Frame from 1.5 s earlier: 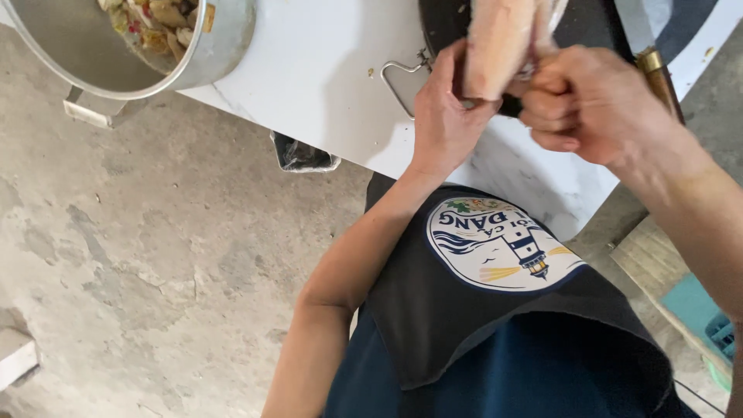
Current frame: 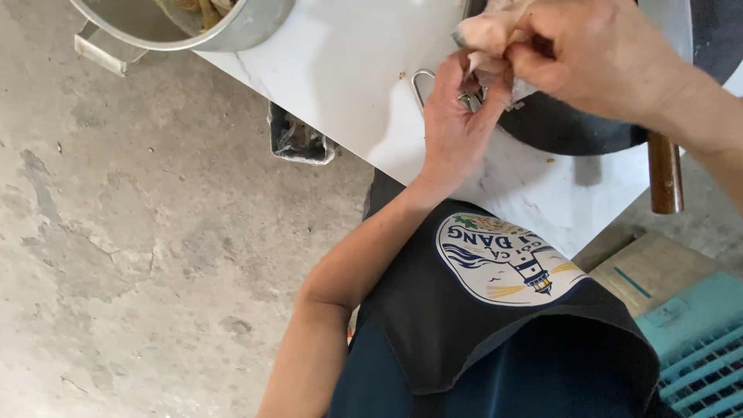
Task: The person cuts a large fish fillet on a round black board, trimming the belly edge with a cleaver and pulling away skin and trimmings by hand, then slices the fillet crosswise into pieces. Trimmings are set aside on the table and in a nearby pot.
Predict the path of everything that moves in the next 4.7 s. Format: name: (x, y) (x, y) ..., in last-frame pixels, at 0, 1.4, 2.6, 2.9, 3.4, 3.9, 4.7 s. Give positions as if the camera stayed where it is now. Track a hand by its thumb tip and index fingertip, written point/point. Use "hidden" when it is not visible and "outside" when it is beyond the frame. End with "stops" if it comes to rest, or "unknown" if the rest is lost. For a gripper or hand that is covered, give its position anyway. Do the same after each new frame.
large fish fillet: (499, 35) (512, 31) (493, 33) (496, 29) (511, 33) (492, 52) (505, 40)
left hand: (506, 84)/(488, 63) (513, 74)/(514, 49) (498, 65)/(485, 56) (502, 67)/(485, 53) (490, 83)/(473, 58) (489, 78)/(443, 48) (492, 91)/(454, 39)
right hand: (521, 55)/(532, 48) (547, 57)/(565, 33) (520, 46)/(524, 33) (516, 65)/(529, 42) (577, 29)/(584, 15) unknown

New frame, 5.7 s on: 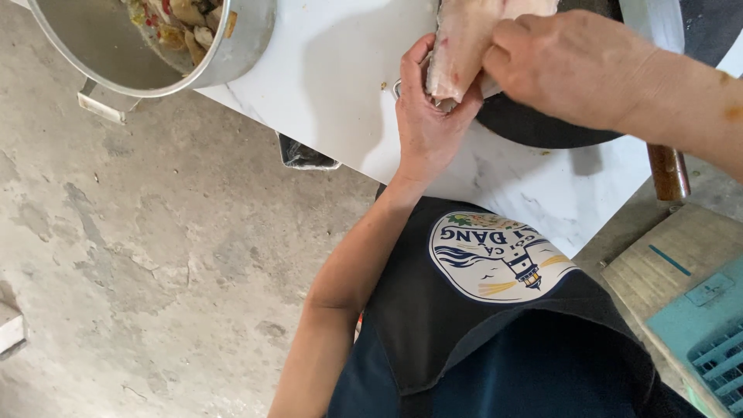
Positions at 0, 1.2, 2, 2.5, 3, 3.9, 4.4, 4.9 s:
large fish fillet: (476, 41) (480, 46) (487, 41) (473, 41) (489, 43) (499, 33) outside (574, 26)
wooden-handled cleaver: (655, 29) (655, 29) (655, 29) (655, 29) (655, 29) (655, 29) outside outside
left hand: (478, 84)/(434, 35) (484, 69)/(428, 39) (486, 82)/(446, 31) (478, 72)/(442, 29) (488, 68)/(431, 23) (472, 55)/(440, 16) (548, 36)/outside (588, 27)/outside

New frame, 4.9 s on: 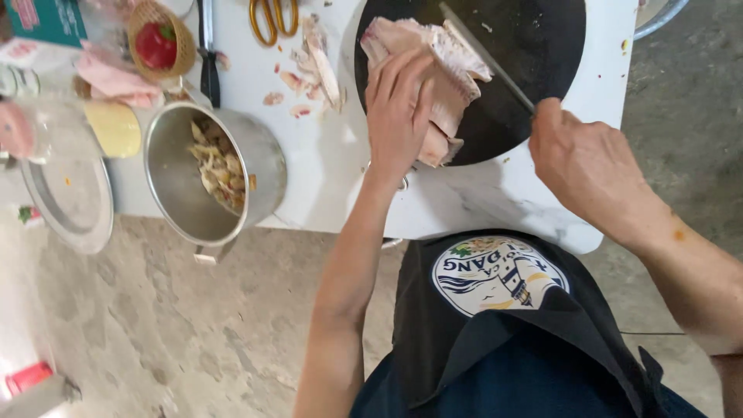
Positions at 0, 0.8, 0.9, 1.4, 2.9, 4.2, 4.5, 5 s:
large fish fillet: (432, 84) (434, 92) (436, 91) (430, 100) (461, 51) (452, 128) (438, 55) (463, 98)
wooden-handled cleaver: (493, 63) (451, 48) (483, 81) (542, 140) (582, 121) (636, 60) (658, 67) (526, 55)
fish belly trimming: hidden (464, 46) (464, 46) (487, 61) hidden hidden hidden hidden
small fish scrap: hidden hidden hidden hidden hidden (559, 106) (591, 68) (470, 13)
left hand: (429, 87)/(425, 61) (435, 75)/(434, 51) (438, 71)/(438, 48) (477, 58)/(483, 41) (448, 84)/(469, 23) (434, 118)/(450, 120) (428, 86)/(439, 40) (444, 132)/(440, 89)
right hand: (538, 127)/(555, 129) (495, 100)/(504, 91) (535, 143)/(548, 142) (578, 204)/(595, 220) (597, 194)/(608, 212) (597, 88)/(589, 83) (608, 42)/(606, 47) (491, 31)/(501, 59)

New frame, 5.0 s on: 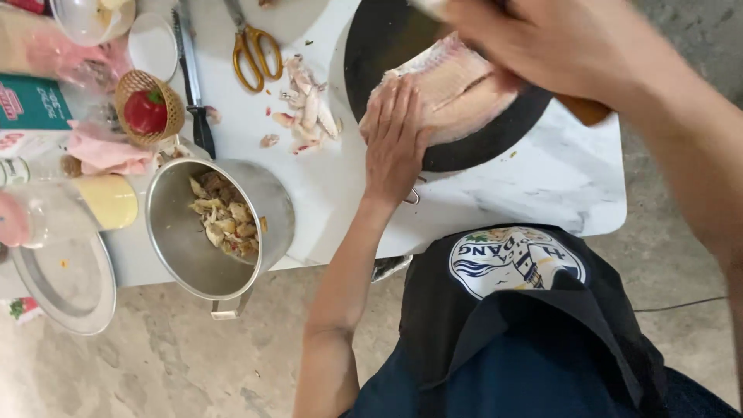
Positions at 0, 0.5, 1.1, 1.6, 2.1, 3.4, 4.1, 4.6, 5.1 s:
large fish fillet: (441, 95) (436, 101) (434, 98) (416, 104) (413, 100) (399, 87) (400, 91) (406, 91) (394, 92)
wooden-handled cleaver: (488, 29) (503, 58) (522, 60) (483, 59) (470, 88) (416, 63) (442, 57) (463, 108) (411, 83)
left hand: (430, 131)/(416, 90) (415, 101)/(395, 68) (407, 70)/(401, 55) (436, 133)/(396, 91) (430, 127)/(411, 97) (423, 118)/(419, 88) (428, 118)/(420, 94) (424, 121)/(424, 97) (427, 116)/(426, 90)
right hand: (450, 17)/(466, 43) (545, 109)/(564, 132) (560, 110)/(574, 132) (539, 97)/(556, 100) (537, 141)/(557, 138) (484, 105)/(488, 99) (494, 87)/(516, 83) (532, 147)/(548, 151) (479, 112)/(486, 110)

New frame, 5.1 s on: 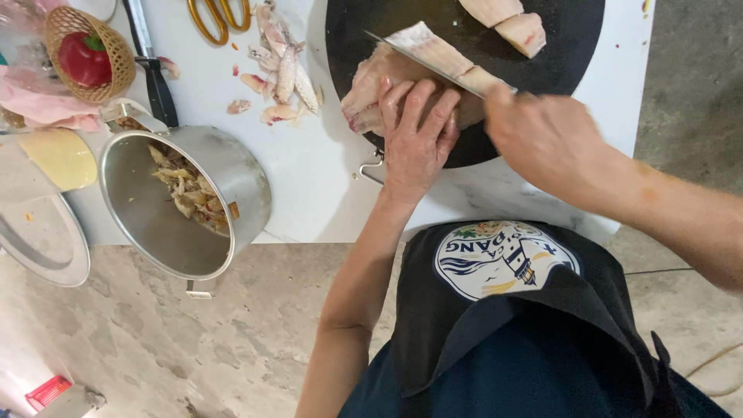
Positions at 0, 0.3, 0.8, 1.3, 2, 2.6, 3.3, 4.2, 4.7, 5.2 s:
large fish fillet: (412, 77) (415, 78) (407, 81) (394, 88) (404, 87) (397, 78) (384, 73) (393, 90) (398, 85) (376, 76)
wooden-handled cleaver: (435, 72) (451, 82) (498, 104) (439, 52) (461, 75) (450, 97) (378, 62) (450, 84) (459, 114) (366, 72)
fish slice: (447, 56) (447, 56) (447, 56) (445, 53) (469, 44) stops
fish slice: hidden hidden hidden hidden hidden hidden (405, 58) (425, 67) (446, 44) (446, 44)
left hand: (449, 114)/(455, 88) (452, 112)/(446, 90) (447, 107)/(440, 88) (451, 112)/(446, 93) (428, 114)/(413, 92) (421, 112)/(419, 89) (419, 107)/(409, 87) (426, 113)/(411, 92) (414, 114)/(402, 94) (414, 114)/(399, 90)
right hand: (511, 119)/(521, 119) (513, 125)/(526, 125) (577, 164)/(594, 172) (492, 85)/(508, 81) (538, 135)/(564, 145) (526, 141)/(545, 147) (464, 111)/(469, 102) (528, 116)/(548, 112) (520, 156)/(545, 153) (453, 114)/(460, 110)

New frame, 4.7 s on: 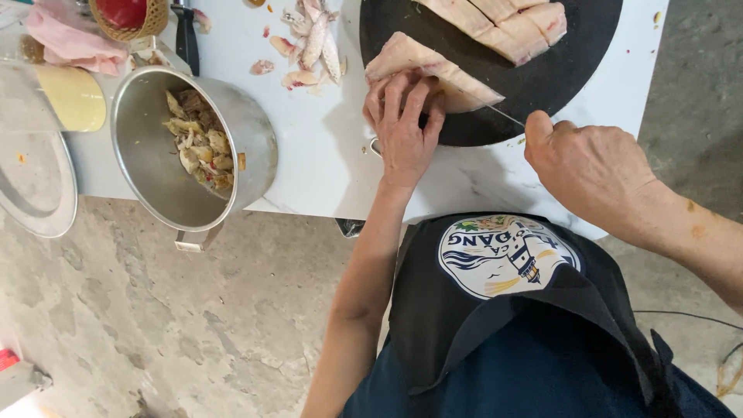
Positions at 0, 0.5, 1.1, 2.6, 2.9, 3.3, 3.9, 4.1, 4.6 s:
large fish fillet: (427, 70) (407, 59) (423, 79) (420, 76) (420, 76) (425, 78) (419, 78) (412, 76) (420, 83)
wooden-handled cleaver: (482, 102) (400, 51) (455, 97) (465, 98) (449, 95) (452, 96) (481, 102) (434, 52) (446, 104)
fish slice: hidden hidden hidden hidden hidden hidden (443, 73) (449, 31) (453, 43)
left hand: (438, 101)/(430, 77) (437, 101)/(427, 74) (432, 100)/(423, 78) (425, 107)/(413, 83) (423, 109)/(416, 82) (425, 104)/(415, 82) (425, 104)/(416, 84) (423, 102)/(419, 83) (409, 107)/(399, 90)
right hand: (535, 149)/(559, 147) (476, 103)/(483, 98) (526, 143)/(531, 138) (516, 135)/(535, 134) (516, 132)/(530, 135) (497, 127)/(506, 124) (535, 148)/(554, 150) (490, 85)/(508, 80) (508, 146)/(528, 149)

